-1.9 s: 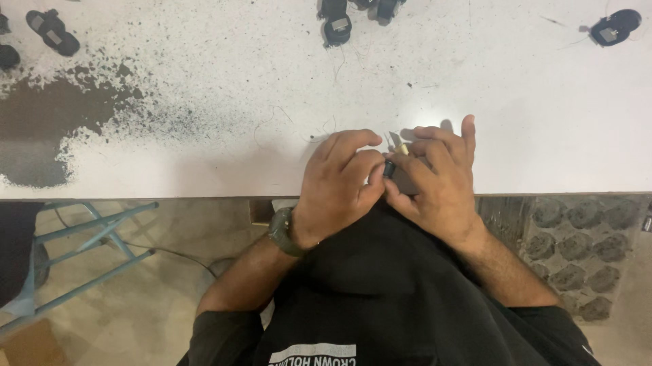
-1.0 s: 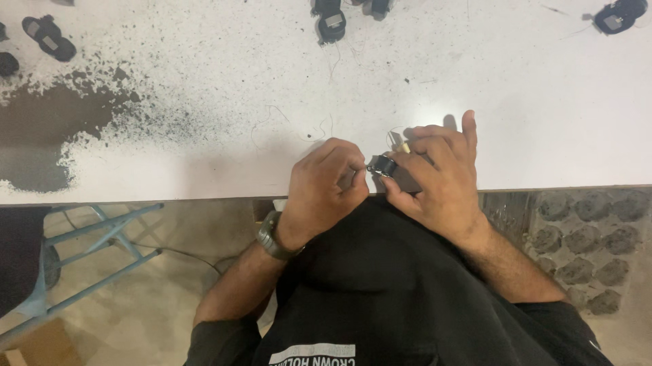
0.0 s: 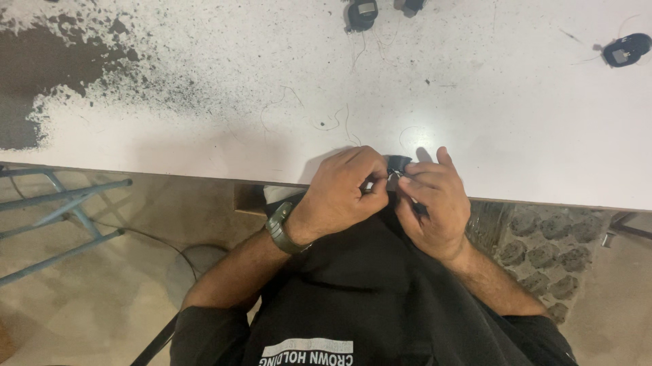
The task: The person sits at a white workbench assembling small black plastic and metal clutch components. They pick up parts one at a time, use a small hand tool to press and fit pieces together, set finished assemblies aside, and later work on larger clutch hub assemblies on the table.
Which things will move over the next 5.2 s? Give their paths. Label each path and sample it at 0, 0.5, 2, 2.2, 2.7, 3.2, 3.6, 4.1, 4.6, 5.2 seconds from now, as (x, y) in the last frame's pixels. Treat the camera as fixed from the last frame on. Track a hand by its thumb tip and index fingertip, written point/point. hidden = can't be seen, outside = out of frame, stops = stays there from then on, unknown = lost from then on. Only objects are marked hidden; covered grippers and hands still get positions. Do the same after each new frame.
small blade with taped handle: (402, 185) (497, 130) (442, 146) (413, 183) (416, 187) (415, 186) (409, 185) (430, 168) (417, 142) (413, 145)
black plastic spool component: (397, 168) (630, 56) stops
black plastic spool component: (362, 14) (368, 2) (403, 151) (402, 153) (403, 154) (404, 154) (401, 153) (400, 152) (399, 161) (399, 166)
left hand: (384, 181)/(378, 175) (382, 9)/outside (394, 177)/(390, 155) (393, 169)/(391, 155) (388, 172)/(389, 163) (392, 170)/(389, 160) (390, 169)/(388, 161) (386, 170)/(381, 151) (384, 167)/(384, 156) (392, 171)/(389, 161)
right hand: (403, 188)/(405, 184) (498, 140)/(506, 129) (417, 173)/(428, 158) (410, 186)/(424, 176) (408, 181)/(414, 176) (409, 182)/(417, 178) (408, 183)/(412, 183) (420, 178)/(419, 170) (396, 174)/(407, 154) (393, 178)/(404, 158)

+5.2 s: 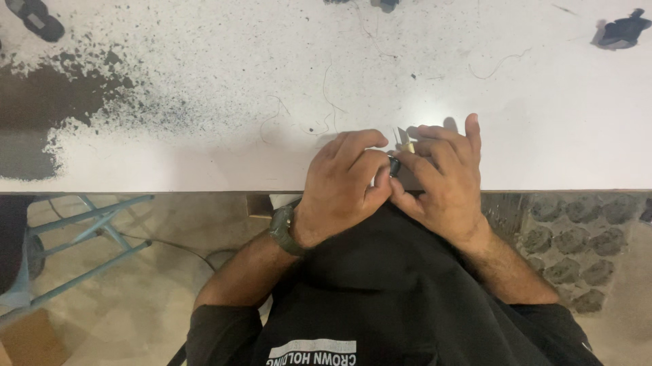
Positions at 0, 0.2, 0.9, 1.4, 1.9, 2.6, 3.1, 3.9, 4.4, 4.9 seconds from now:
small blade with taped handle: (406, 142) (407, 143) (409, 197) (407, 192) (499, 125) (454, 123) (412, 132) (408, 179) (409, 186) (410, 187)
black plastic spool component: (392, 166) (388, 165) (395, 165) (398, 167) outside stops
black plastic spool component: outside outside outside outside outside (386, 128) (389, 155) stops
left hand: (386, 171)/(381, 163) (373, 167)/(368, 160) (381, 175)/(371, 173) (383, 178)/(373, 176) (389, 93)/(371, 64) (382, 142)/(383, 115) (360, 162)/(369, 149) (381, 170)/(380, 162) (383, 174)/(380, 168) (380, 171)/(378, 161)
right hand: (390, 177)/(399, 156) (389, 180)/(399, 158) (401, 192)/(408, 187) (404, 188)/(408, 185) (495, 132)/(510, 126) (452, 150)/(445, 138) (390, 169)/(402, 145) (404, 182)/(413, 176) (401, 178)/(406, 173) (402, 179)/(407, 175)

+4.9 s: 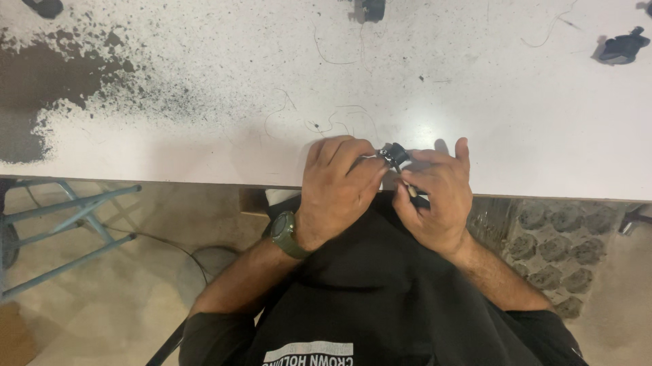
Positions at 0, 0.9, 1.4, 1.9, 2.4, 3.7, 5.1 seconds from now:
small blade with taped handle: (410, 189) (410, 172) (419, 135) (409, 142) (436, 154) (524, 110) (430, 138)
black plastic spool component: (394, 156) (395, 155) (397, 154) (392, 164) (399, 159) outside hidden
black plastic spool component: (374, 8) (374, 8) (374, 8) (374, 8) (374, 8) (372, 6) (404, 153)
left hand: (382, 171)/(380, 162) (375, 166)/(374, 149) (377, 159)/(376, 153) (386, 161)/(384, 154) (380, 171)/(373, 168) (346, 47)/(360, 12) (391, 168)/(390, 157)
right hand: (402, 180)/(408, 177) (409, 177)/(405, 177) (395, 167)/(408, 146) (389, 177)/(401, 156) (417, 170)/(423, 165) (541, 112)/(551, 109) (402, 171)/(421, 152)

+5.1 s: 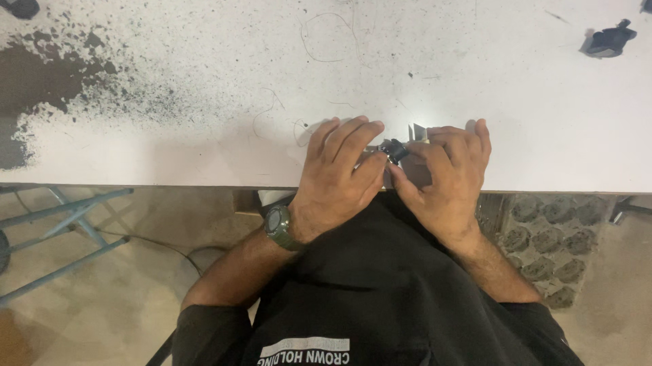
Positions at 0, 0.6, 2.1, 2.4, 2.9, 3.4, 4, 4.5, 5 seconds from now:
small blade with taped handle: (421, 134) (408, 180) (407, 178) (408, 178) (410, 179) (408, 180) (409, 185) (409, 184) (432, 145)
left hand: (382, 165)/(380, 154) (378, 169)/(377, 159) (375, 173)/(375, 164) (377, 172)/(375, 165) (382, 166)/(379, 157) (388, 169)/(385, 161) (378, 167)/(376, 158) (377, 165)/(379, 163) (362, 154)/(359, 136)
right hand: (393, 168)/(412, 148) (400, 174)/(407, 167) (399, 172)/(404, 165) (399, 172)/(405, 163) (400, 171)/(406, 164) (399, 172)/(404, 165) (403, 179)/(411, 178) (401, 175)/(404, 175) (426, 164)/(418, 154)

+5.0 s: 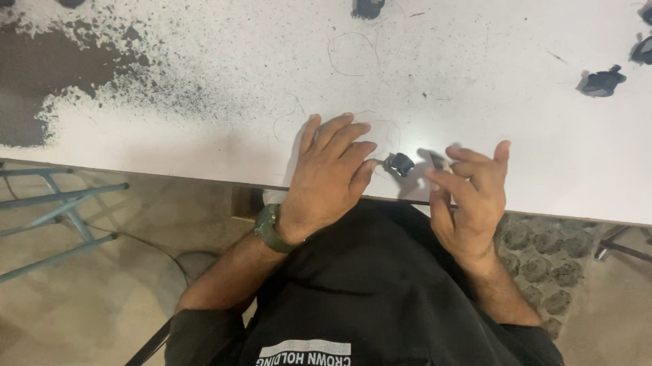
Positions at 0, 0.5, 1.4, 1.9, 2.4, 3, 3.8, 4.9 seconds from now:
small blade with taped handle: (440, 164) (417, 154) (414, 152) (414, 207) (410, 207) (521, 144) (413, 139) (426, 153)
black plastic spool component: (398, 164) (400, 171) (396, 171) (403, 175) (400, 176) (614, 51) stops
black plastic spool component: (368, 7) (368, 7) (368, 7) (368, 7) (368, 7) (368, 7) (401, 155) (404, 161)
left hand: (373, 166)/(372, 149) (392, 175)/(387, 169) (379, 176)/(375, 170) (393, 184)/(385, 180) (392, 187)/(383, 182) (330, 68)/(324, 30) (401, 150)/(398, 122) (381, 203)/(374, 188)
right hand: (432, 181)/(427, 170) (394, 184)/(407, 163) (392, 186)/(403, 162) (406, 199)/(417, 194) (402, 200)/(408, 196) (513, 153)/(530, 147) (390, 175)/(406, 149) (397, 177)/(419, 166)

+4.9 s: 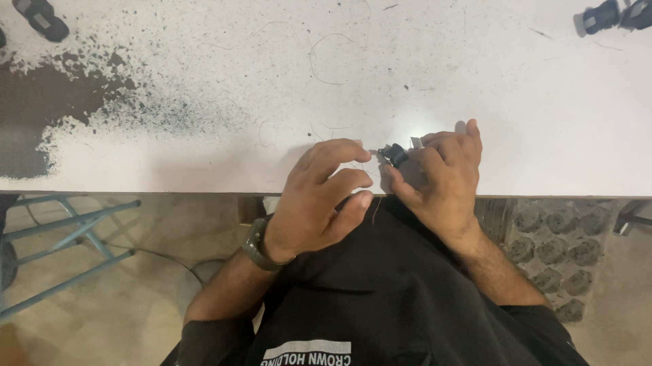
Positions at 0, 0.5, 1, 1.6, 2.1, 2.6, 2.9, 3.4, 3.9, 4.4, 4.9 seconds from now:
small blade with taped handle: (417, 143) (414, 145) (413, 145) (404, 178) (405, 185) (405, 186) (401, 191) (402, 182) (415, 173) (402, 186) (403, 188)
left hand: (371, 199)/(363, 185) (361, 162)/(349, 164) (389, 175)/(375, 160) (379, 175)/(377, 163) (378, 171)/(377, 165) (379, 170)/(375, 165) (377, 173)/(375, 165) (377, 174)/(376, 169) (379, 176)/(372, 165) (378, 170)/(377, 163) (381, 172)/(379, 165)
right hand: (390, 171)/(411, 158) (389, 171)/(410, 161) (389, 173)/(408, 158) (402, 183)/(411, 172) (396, 179)/(402, 172) (396, 179)/(401, 174) (397, 185)/(401, 185) (399, 180)/(401, 179) (414, 179)/(424, 175) (396, 181)/(402, 176) (393, 181)/(400, 177)

